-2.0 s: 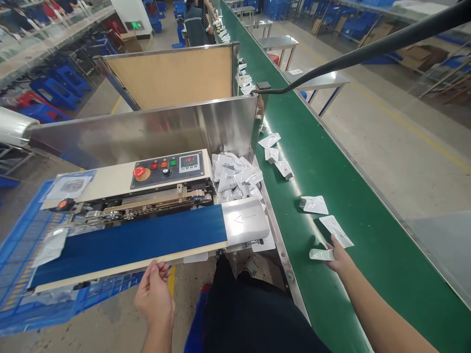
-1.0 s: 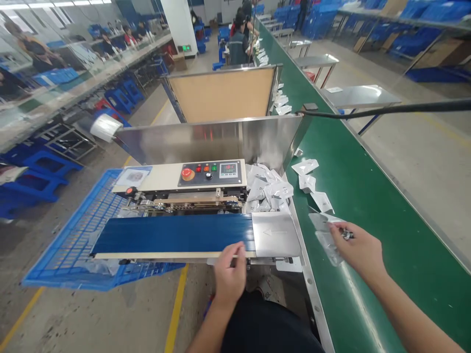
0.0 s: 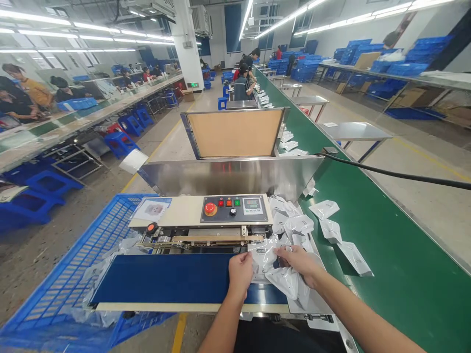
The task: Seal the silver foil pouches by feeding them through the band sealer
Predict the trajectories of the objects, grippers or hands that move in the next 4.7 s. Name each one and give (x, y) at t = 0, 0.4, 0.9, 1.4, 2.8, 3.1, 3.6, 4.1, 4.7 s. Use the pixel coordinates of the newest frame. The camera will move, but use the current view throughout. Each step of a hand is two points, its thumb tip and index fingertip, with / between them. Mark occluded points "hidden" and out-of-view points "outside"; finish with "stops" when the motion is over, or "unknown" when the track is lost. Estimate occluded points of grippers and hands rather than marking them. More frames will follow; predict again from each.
silver foil pouch: (263, 256) (230, 263) (230, 263) (230, 263) hidden hidden hidden hidden hidden
silver foil pouch: (284, 281) (288, 287) (293, 276) (289, 270) (192, 266) (192, 266) (192, 266) hidden hidden
silver foil pouch: (305, 294) (303, 304) (330, 304) (323, 293) (294, 274) (296, 281) (262, 261) (226, 252) (193, 262)
left hand: (255, 248)/(256, 261) (233, 264)/(230, 259) (283, 273)/(280, 263) (274, 256)/(278, 272) (276, 264)/(277, 260) (279, 259)/(280, 279) (248, 243)/(250, 254) (227, 263)/(224, 258) (271, 285)/(265, 280)
right hand: (273, 248)/(285, 258) (280, 255)/(280, 255) (301, 264)/(293, 258) (300, 260)/(308, 280) (300, 261)/(289, 255) (299, 265)/(301, 277) (269, 254)/(272, 257) outside outside

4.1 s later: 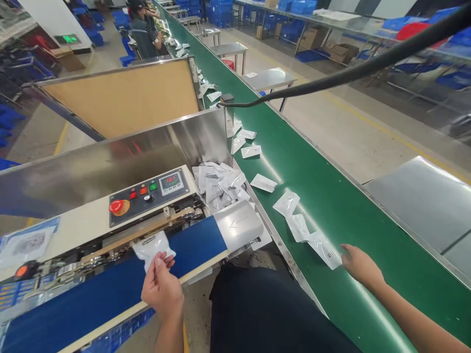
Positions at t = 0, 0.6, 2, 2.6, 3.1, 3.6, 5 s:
silver foil pouch: (153, 249) (101, 286) hidden hidden hidden hidden hidden
bunch of silver foil pouches: (325, 250) (338, 227) (331, 255) (323, 258) (292, 224) (284, 195) hidden
left hand: (159, 259)/(160, 253) (209, 251)/(209, 248) (219, 258)/(217, 254) (212, 264)/(211, 260) (208, 247)/(209, 244) (174, 258)/(179, 253) (141, 272)/(146, 271)
right hand: (342, 253)/(336, 247) (338, 233)/(346, 227) (338, 247)/(345, 256) (323, 248)/(333, 250) (299, 221)/(302, 227) (293, 191)/(298, 196) unknown

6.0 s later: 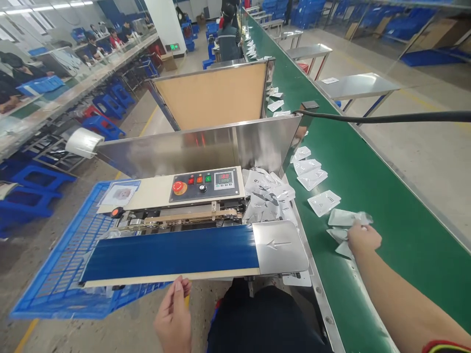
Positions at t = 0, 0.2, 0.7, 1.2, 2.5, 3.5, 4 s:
silver foil pouch: (328, 205) (326, 214) (246, 259) (242, 258) (188, 243) (188, 243) hidden
silver foil pouch: (330, 228) (333, 231) (290, 265) (284, 269) (245, 259) (226, 238) (180, 243)
silver foil pouch: hidden hidden hidden hidden (264, 275) (267, 255) (243, 250)
left hand: (180, 281)/(182, 280) (211, 262)/(214, 258) (250, 231)/(254, 243) (256, 235)/(257, 244) (252, 258)/(253, 239) (220, 225)/(225, 231) (242, 244)/(254, 246)

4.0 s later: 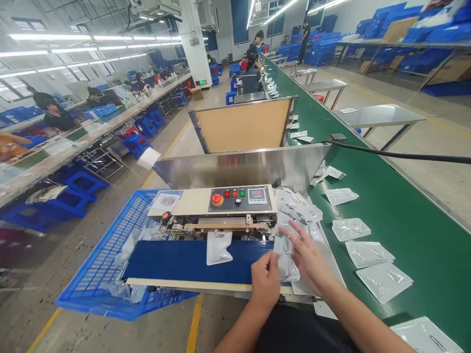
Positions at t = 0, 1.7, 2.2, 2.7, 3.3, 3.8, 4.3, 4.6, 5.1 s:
silver foil pouch: (286, 257) (216, 242) (190, 249) (190, 249) hidden hidden hidden hidden hidden
silver foil pouch: (368, 254) (368, 254) (368, 254) outside (311, 267) (259, 252) (223, 249) stops
silver foil pouch: (384, 281) (384, 281) (418, 312) outside (337, 303) (292, 264) (289, 268) (293, 260) (274, 248)
silver foil pouch: (423, 336) outside outside outside (369, 316) (313, 275) (322, 301) (328, 291) (315, 269)
left hand: (279, 255)/(288, 260) (225, 247)/(225, 246) (239, 273)/(238, 271) (254, 272)/(253, 270) (289, 249)/(287, 268) (254, 237)/(252, 252) (286, 264)/(281, 248) (282, 251)/(289, 251) (267, 236)/(267, 243)
right hand: (287, 233)/(284, 224) outside unknown

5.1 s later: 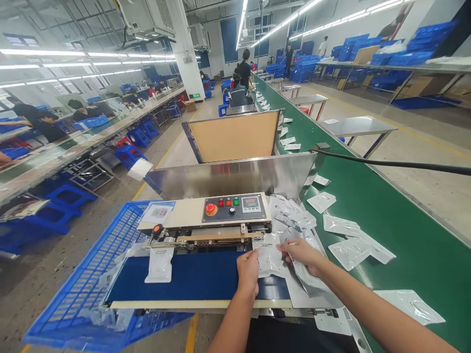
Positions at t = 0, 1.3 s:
silver foil pouch: (270, 258) (170, 262)
silver foil pouch: (309, 277) (284, 259)
left hand: (263, 245)/(263, 253) (277, 246)/(274, 255)
right hand: (275, 245)/(285, 251) (290, 244)/(293, 248)

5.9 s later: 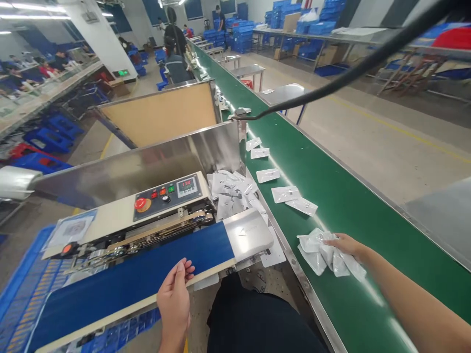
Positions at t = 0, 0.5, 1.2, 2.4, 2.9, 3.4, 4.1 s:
bunch of silver foil pouches: (304, 235) (253, 193) (228, 188) (234, 188) stops
silver foil pouch: (274, 252) (274, 252) hidden (270, 261) (274, 256) (263, 284) (212, 286)
left hand: (183, 262)/(185, 260) (163, 257)/(169, 255) (137, 263)/(146, 263) (175, 244)/(179, 242) (212, 272)/(212, 266) (264, 295)/(258, 272) (202, 278)/(200, 281)

